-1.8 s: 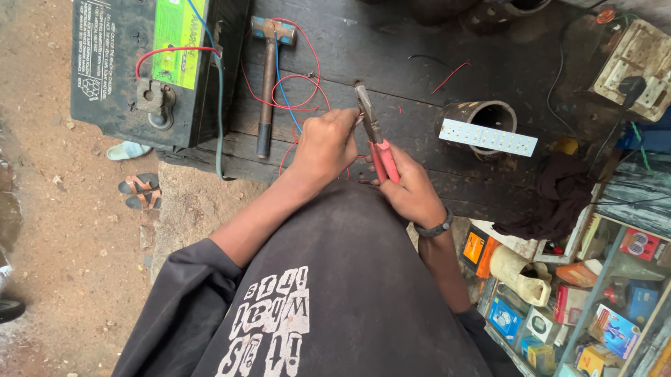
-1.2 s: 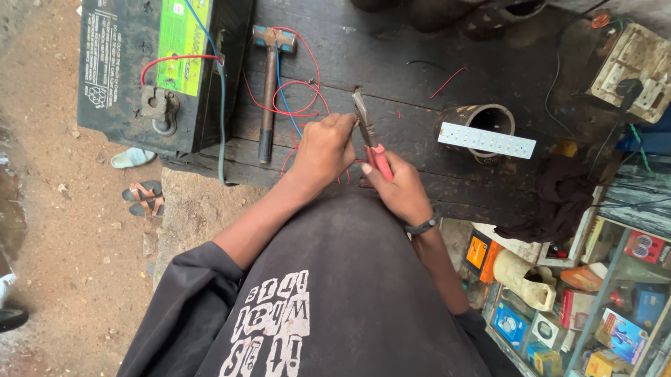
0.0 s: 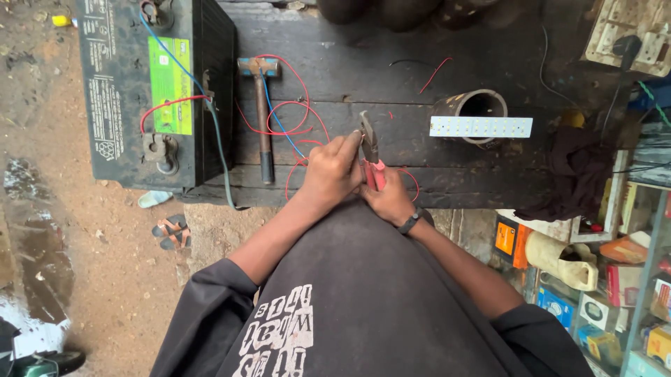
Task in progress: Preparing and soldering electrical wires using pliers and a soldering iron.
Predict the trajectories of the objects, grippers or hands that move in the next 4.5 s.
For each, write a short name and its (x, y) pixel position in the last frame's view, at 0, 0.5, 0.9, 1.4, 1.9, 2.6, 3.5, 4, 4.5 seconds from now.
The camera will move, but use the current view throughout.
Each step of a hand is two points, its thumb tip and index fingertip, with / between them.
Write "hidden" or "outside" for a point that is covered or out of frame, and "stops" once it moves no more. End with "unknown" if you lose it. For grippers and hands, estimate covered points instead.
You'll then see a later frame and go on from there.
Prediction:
red-handled pliers: (372, 159) (374, 153) (374, 152) (373, 151) (373, 142) (366, 146) (367, 152) (363, 150) (359, 152)
left hand: (354, 154)/(359, 133) (374, 147)/(358, 141) (367, 136)/(365, 136) (361, 127)/(359, 125) (353, 132)/(358, 124) (368, 136)/(338, 147) (352, 123)/(344, 139) (351, 133)/(345, 143) (354, 131)/(348, 145)
right hand: (352, 187)/(358, 171) (357, 182)/(361, 181) (355, 175)/(370, 178) (355, 173)/(369, 179) (353, 165)/(368, 168) (350, 171)/(362, 172) (354, 174)/(361, 174) (349, 175)/(358, 174) (353, 169)/(362, 165)

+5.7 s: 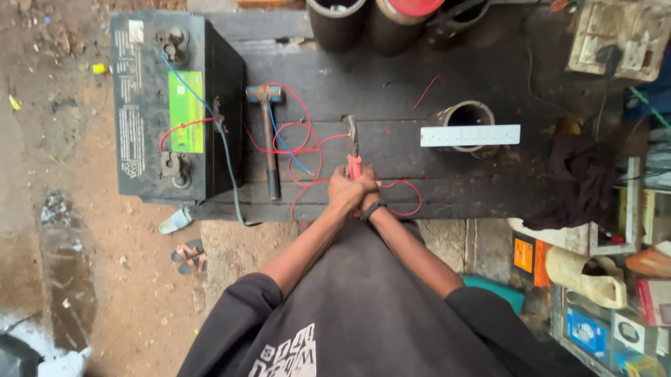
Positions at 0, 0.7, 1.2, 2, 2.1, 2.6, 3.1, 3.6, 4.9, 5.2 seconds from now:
red-handled pliers: (354, 155) (369, 142) (377, 149) (378, 146) (379, 147) (380, 153) (372, 163) (375, 134) (359, 154) (359, 168)
long red wire: (302, 147) (296, 139) (304, 138) (305, 138) (304, 139) (303, 136) (298, 133) (286, 129) (291, 129) (294, 125)
left hand: (378, 179)/(353, 164) (354, 136)/(318, 114) (364, 131)/(363, 129) (369, 133)/(363, 124) (378, 145)/(364, 129) (377, 158)/(344, 150) (370, 173)/(369, 164) (353, 129)/(321, 142) (311, 156)/(314, 162) (314, 154)/(321, 151)
right hand: (345, 168)/(347, 176) (358, 157)/(359, 171) (362, 173)/(371, 174) (368, 164)/(372, 167) (371, 164)/(373, 167) (374, 173)/(377, 172) (381, 171)/(366, 172) (374, 147)/(358, 145) (369, 181)/(359, 160) (370, 194)/(361, 162)

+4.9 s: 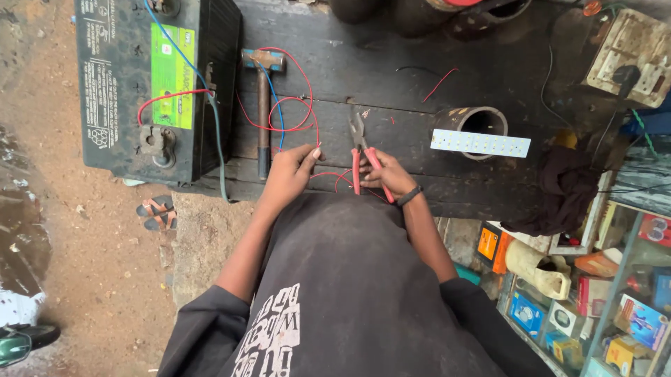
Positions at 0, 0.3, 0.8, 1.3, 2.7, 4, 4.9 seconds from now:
red-handled pliers: (362, 149) (360, 164) (374, 151) (392, 177) (408, 287) (425, 228) (415, 212)
shorter red wire: (344, 173) (344, 173) (344, 173) (344, 173) (344, 173) (359, 222) (376, 188)
left hand: (317, 152)/(318, 158) (321, 152)/(329, 148) (328, 156)/(333, 154) (331, 134)/(328, 129) (290, 208)/(292, 199) (391, 196)/(398, 187) (398, 186)/(390, 187)
right hand: (369, 179)/(361, 154) (369, 193)/(363, 158) (387, 170)/(380, 136) (396, 204)/(386, 175) (403, 306)/(403, 299) (428, 265)/(423, 232) (426, 254)/(414, 221)

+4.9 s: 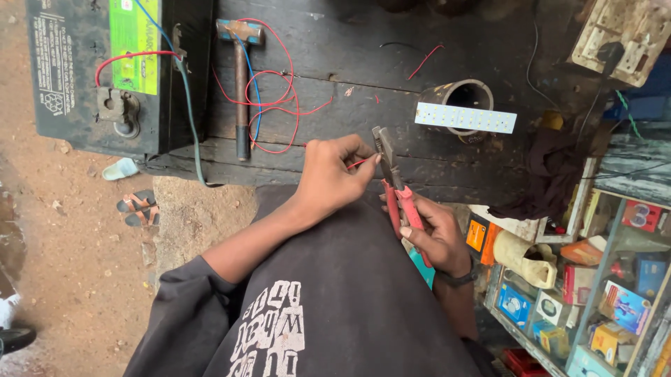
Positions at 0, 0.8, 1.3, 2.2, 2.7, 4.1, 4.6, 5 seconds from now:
red-handled pliers: (394, 186) (393, 179) (386, 177) (384, 179) (387, 173) (349, 163) (336, 159) (369, 158)
shorter red wire: (354, 164) (324, 141) (323, 131) (326, 139) (337, 130) (320, 120) (307, 123) (323, 139)
left hand: (374, 155)/(367, 157) (370, 154)/(367, 152) (366, 153)/(361, 150) (366, 156)/(360, 158) (378, 153)/(372, 152) (352, 179)/(344, 176) (356, 175)/(328, 165) (369, 136)/(364, 135)
right hand: (405, 230)/(393, 197) (400, 220)/(392, 198) (394, 209)/(384, 195) (389, 206)/(387, 185) (364, 184)/(377, 186) (335, 168)/(338, 172) (327, 172)/(331, 160) (357, 174)/(361, 185)

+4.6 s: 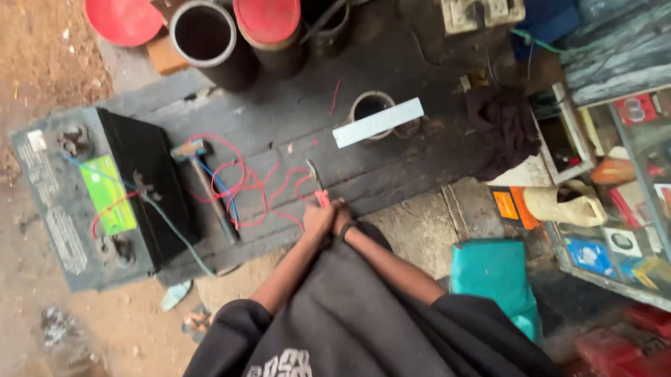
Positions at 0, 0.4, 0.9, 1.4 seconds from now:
red-handled pliers: (321, 192) (339, 177) (340, 169) (339, 168)
shorter red wire: (289, 174) (291, 179) (285, 187) (286, 183)
left hand: (339, 197)/(315, 199) (317, 160)/(315, 161) (319, 155)/(315, 153) (319, 152)/(314, 152)
right hand: (321, 206)/(321, 195) (334, 195)/(344, 203) (337, 189)/(344, 195) (335, 189)/(344, 195)

